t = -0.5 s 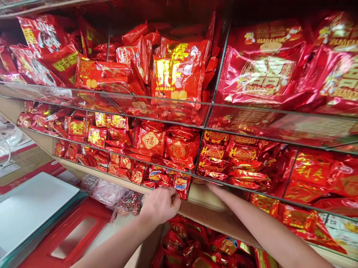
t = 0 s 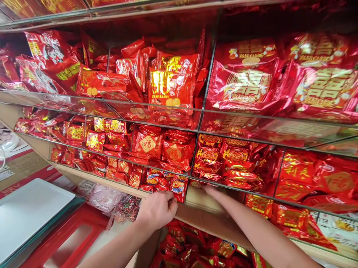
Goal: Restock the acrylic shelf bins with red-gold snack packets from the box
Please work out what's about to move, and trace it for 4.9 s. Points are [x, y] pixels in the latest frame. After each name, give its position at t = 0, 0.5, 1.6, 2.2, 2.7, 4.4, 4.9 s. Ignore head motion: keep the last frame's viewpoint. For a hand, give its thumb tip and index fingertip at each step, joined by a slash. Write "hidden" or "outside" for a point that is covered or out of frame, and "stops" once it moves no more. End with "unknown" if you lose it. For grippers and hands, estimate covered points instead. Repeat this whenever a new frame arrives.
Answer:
red-gold snack packet: hidden [197, 184] [212, 194] [212, 194] [212, 194] hidden hidden
left hand: [174, 200]/[171, 206] [174, 199]/[171, 205] outside/[210, 265] outside/[194, 249] outside [175, 201]/[173, 205] [174, 200]/[172, 205]

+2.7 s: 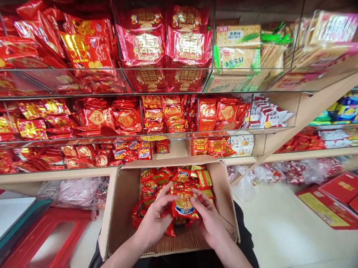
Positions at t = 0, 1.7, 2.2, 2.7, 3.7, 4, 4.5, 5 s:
red-gold snack packet: [184, 203] hidden hidden [162, 154] stops
red-gold snack packet: hidden hidden hidden hidden [146, 198] [161, 201] [170, 203] [182, 157]
left hand: [174, 213]/[180, 198] [136, 161]/[136, 167] [135, 162]/[135, 167] [134, 161]/[136, 165] [144, 202]/[141, 191] [154, 198]/[154, 189] [164, 201]/[165, 198] [135, 159]/[136, 164]

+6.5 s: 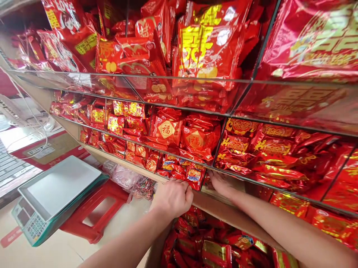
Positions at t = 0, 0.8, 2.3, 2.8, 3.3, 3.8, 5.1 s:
red-gold snack packet: [209, 179] [222, 187] [222, 187] [222, 187] hidden hidden hidden
red-gold snack packet: hidden [252, 267] outside outside [222, 183] [213, 180] [230, 198]
left hand: [189, 187]/[186, 192] [191, 189]/[189, 189] outside/[257, 257] [239, 265]/[241, 238] [205, 192]/[193, 196] [200, 187]/[194, 192] [205, 196]/[203, 190]
right hand: [208, 185]/[206, 168] outside/[241, 265] outside outside [233, 195]/[232, 185] [216, 187]/[216, 179] outside

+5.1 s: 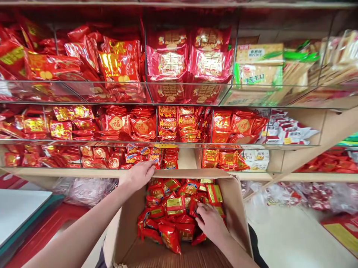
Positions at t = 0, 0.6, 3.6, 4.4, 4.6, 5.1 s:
red-gold snack packet: [197, 208] [196, 217] [170, 161] [171, 164] stops
red-gold snack packet: hidden hidden hidden [183, 225] [185, 227] [194, 217]
left hand: [154, 167]/[155, 165] [190, 207]/[189, 202] [158, 166]/[155, 173] [158, 170]/[155, 175] [158, 170]/[157, 172] [180, 218]/[173, 193]
right hand: [201, 217]/[197, 215] [209, 211]/[209, 211] [169, 169]/[171, 160] [196, 239]/[186, 214] [197, 239]/[188, 222] [200, 228]/[204, 212]

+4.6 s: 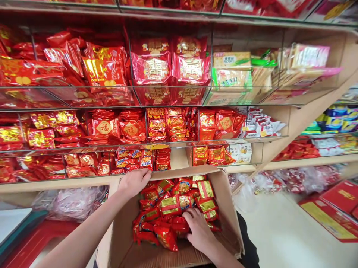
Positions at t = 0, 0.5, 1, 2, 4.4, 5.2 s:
red-gold snack packet: [180, 224] [187, 211] [180, 210] [182, 218] [150, 164] [184, 202]
left hand: [150, 172]/[150, 173] [174, 214]/[166, 192] [176, 206]/[170, 191] [176, 204]/[183, 207] [145, 158]/[142, 157] [177, 186]/[180, 188]
right hand: [192, 234]/[183, 219] [193, 220]/[197, 206] [186, 218]/[189, 210] [192, 215]/[191, 212] unknown

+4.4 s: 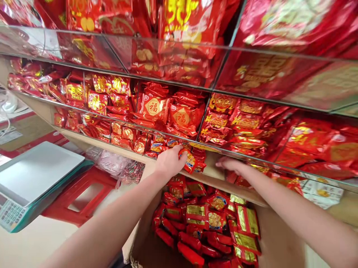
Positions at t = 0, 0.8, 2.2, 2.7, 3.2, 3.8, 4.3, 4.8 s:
red-gold snack packet: [189, 160] [246, 254] hidden hidden hidden hidden hidden hidden
red-gold snack packet: hidden hidden [215, 219] [215, 219] [215, 219] [215, 219] [215, 219] [218, 229]
left hand: [187, 152]/[182, 149] [246, 231]/[240, 227] [182, 164]/[178, 169] [182, 165]/[178, 170] [181, 164]/[176, 169] [190, 212]/[203, 203] [185, 231]/[189, 231] [205, 234]/[202, 210]

